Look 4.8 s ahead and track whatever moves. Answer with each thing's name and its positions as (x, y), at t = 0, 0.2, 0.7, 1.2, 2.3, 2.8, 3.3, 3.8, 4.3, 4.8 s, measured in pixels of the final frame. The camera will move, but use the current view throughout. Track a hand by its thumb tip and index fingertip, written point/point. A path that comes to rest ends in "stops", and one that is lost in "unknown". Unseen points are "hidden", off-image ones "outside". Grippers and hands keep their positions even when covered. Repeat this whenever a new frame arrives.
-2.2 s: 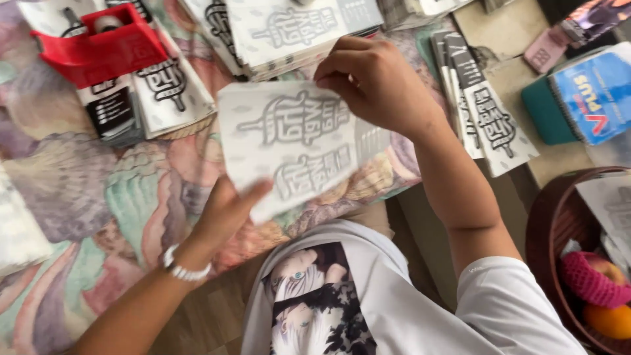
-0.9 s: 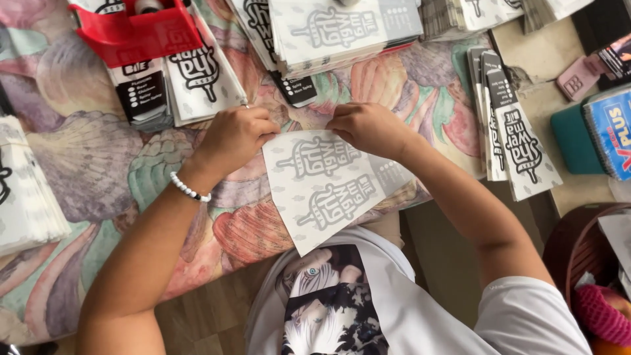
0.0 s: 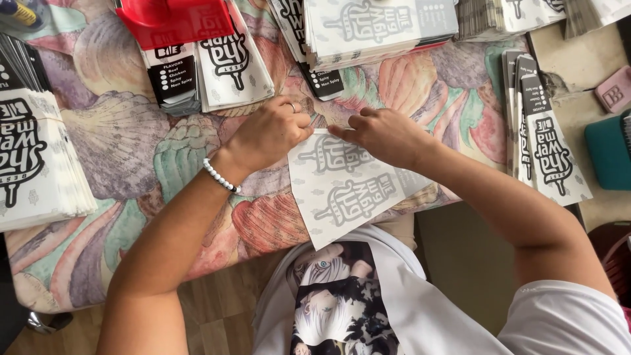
printed shawarma paper wrapper: (350, 177) (350, 179) (356, 182) (361, 179) (365, 178) (366, 179) (364, 180) (367, 179) (366, 176) (353, 179)
left hand: (306, 125)/(304, 136) (302, 125)/(300, 134) (316, 155)/(328, 131) (316, 154)/(324, 129) (320, 155)/(332, 128) (317, 154)/(330, 129) (319, 154)/(341, 133) (321, 153)/(346, 132) (324, 152)/(342, 131) (309, 155)/(323, 131)
right hand: (357, 135)/(335, 131) (355, 136)/(327, 129) (354, 137)/(333, 134) (413, 124)/(393, 126) (407, 128)/(391, 123) (409, 136)/(389, 128) (409, 137)/(380, 130) (404, 132)/(394, 131) (442, 134)/(447, 138) (357, 145)/(357, 147)

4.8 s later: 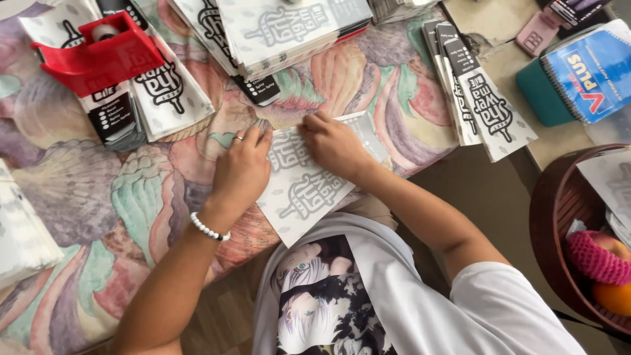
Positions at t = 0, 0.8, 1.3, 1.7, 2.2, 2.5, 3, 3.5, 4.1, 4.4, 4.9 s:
printed shawarma paper wrapper: (311, 173) (308, 173) (310, 174) (312, 170) (314, 172) (344, 117) (335, 99) (319, 140) (314, 122) (318, 130) (320, 139)
left hand: (262, 159)/(270, 134) (253, 156)/(257, 140) (258, 148)/(270, 134) (266, 139)/(269, 135) (309, 149)/(305, 138) (308, 128)/(296, 126) (308, 157)/(305, 149) (258, 138)/(249, 119) (248, 135)/(252, 131) (266, 167)/(273, 165) (268, 180)/(272, 181)
right hand: (306, 140)/(306, 141) (316, 134)/(315, 138) (290, 143)/(280, 133) (352, 123)/(346, 117) (363, 113)/(363, 92) (392, 110)/(433, 50) (370, 98)/(384, 121) (312, 97)/(312, 102) (311, 184)/(304, 177) (311, 178)/(303, 171) (316, 179)/(313, 179)

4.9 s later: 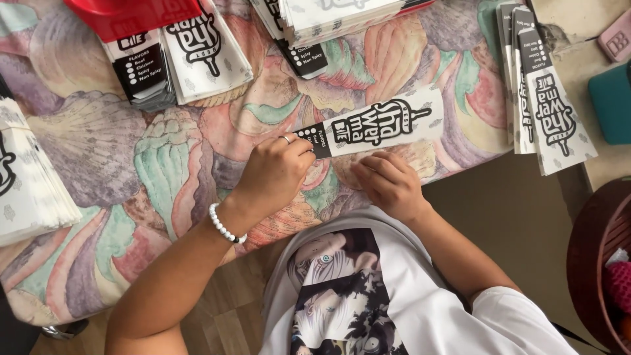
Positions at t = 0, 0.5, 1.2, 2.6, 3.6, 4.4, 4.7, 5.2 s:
left hand: (300, 162)/(304, 163) (301, 163)/(304, 162) (309, 164)/(310, 167) (312, 164)/(318, 162) (293, 163)/(313, 151) (298, 161)/(318, 153) (286, 161)/(318, 149) (283, 163)/(330, 152)
right hand: (355, 170)/(352, 169) (347, 154)/(342, 156) (379, 150)/(371, 149) (412, 148)/(407, 144) (419, 148)/(412, 143) (328, 133)/(321, 126) (362, 108)/(366, 115) (395, 128)/(394, 120)

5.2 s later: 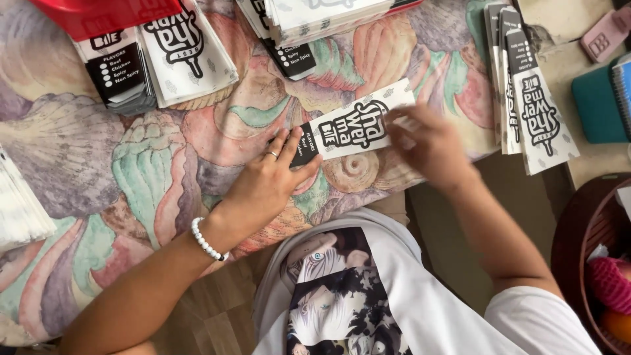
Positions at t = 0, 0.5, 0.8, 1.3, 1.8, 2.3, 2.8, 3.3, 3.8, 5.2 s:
printed shawarma paper wrapper: (350, 126) (353, 127) (354, 126) (364, 123) (351, 128) (393, 131) (357, 113) (357, 136) (517, 95) (519, 92)
printed shawarma paper wrapper: (335, 4) (335, 4) (335, 4) (335, 4) (335, 4) (335, 4) (335, 4) (335, 4) (335, 4) outside
left hand: (273, 168)/(321, 156) (289, 164)/(303, 160) (283, 162)/(299, 155) (280, 172)/(291, 156) (309, 132)/(297, 124) (338, 135)/(335, 134) (308, 116)/(286, 121) (305, 120)/(286, 121) (291, 30)/outside (296, 18)/(281, 14)
right hand: (386, 132)/(386, 123) (407, 149)/(394, 146) (400, 147)/(395, 145) (323, 138)/(321, 131) (386, 95)/(392, 99) (354, 137)/(363, 127) (422, 148)/(442, 96) (383, 134)/(392, 140) (540, 76)/(539, 79) outside

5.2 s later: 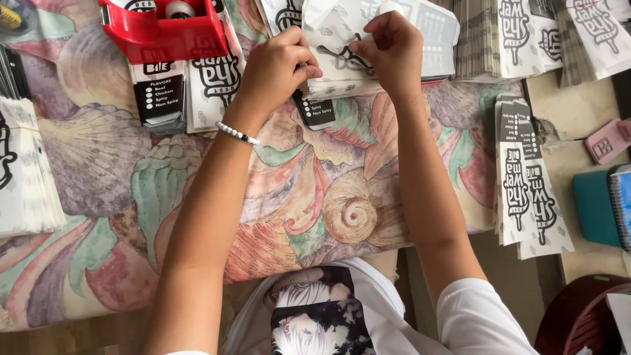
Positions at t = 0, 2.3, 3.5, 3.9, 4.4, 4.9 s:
printed shawarma paper wrapper: (370, 25) hidden (346, 158) (346, 151) (339, 151) (342, 146)
right hand: (349, 43)/(368, 37) (363, 33)/(371, 18) (412, 154)/(417, 148) (399, 164)/(415, 150) (393, 166)/(410, 143) (395, 164)/(417, 132)

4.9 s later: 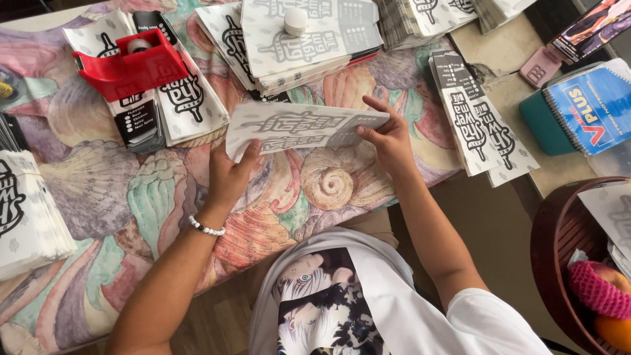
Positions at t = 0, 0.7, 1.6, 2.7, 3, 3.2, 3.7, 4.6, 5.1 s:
printed shawarma paper wrapper: (304, 127) (309, 122) (310, 119) (310, 122) (311, 122) (308, 124) (295, 124) (307, 187) (304, 186)
left hand: (260, 142)/(259, 133) (259, 138)/(261, 135) (267, 137)/(268, 142) (265, 144)/(269, 137) (263, 141)/(266, 137) (262, 141)/(267, 139) (260, 143)/(266, 133) (251, 142)/(251, 135) (262, 150)/(263, 144)
right hand: (353, 130)/(364, 99) (352, 129)/(362, 103) (353, 131)/(360, 127) (351, 135)/(358, 129) (352, 134)/(358, 125) (368, 126)/(388, 85) (328, 95)/(330, 92) (299, 143)/(300, 143) (298, 143)/(301, 142)

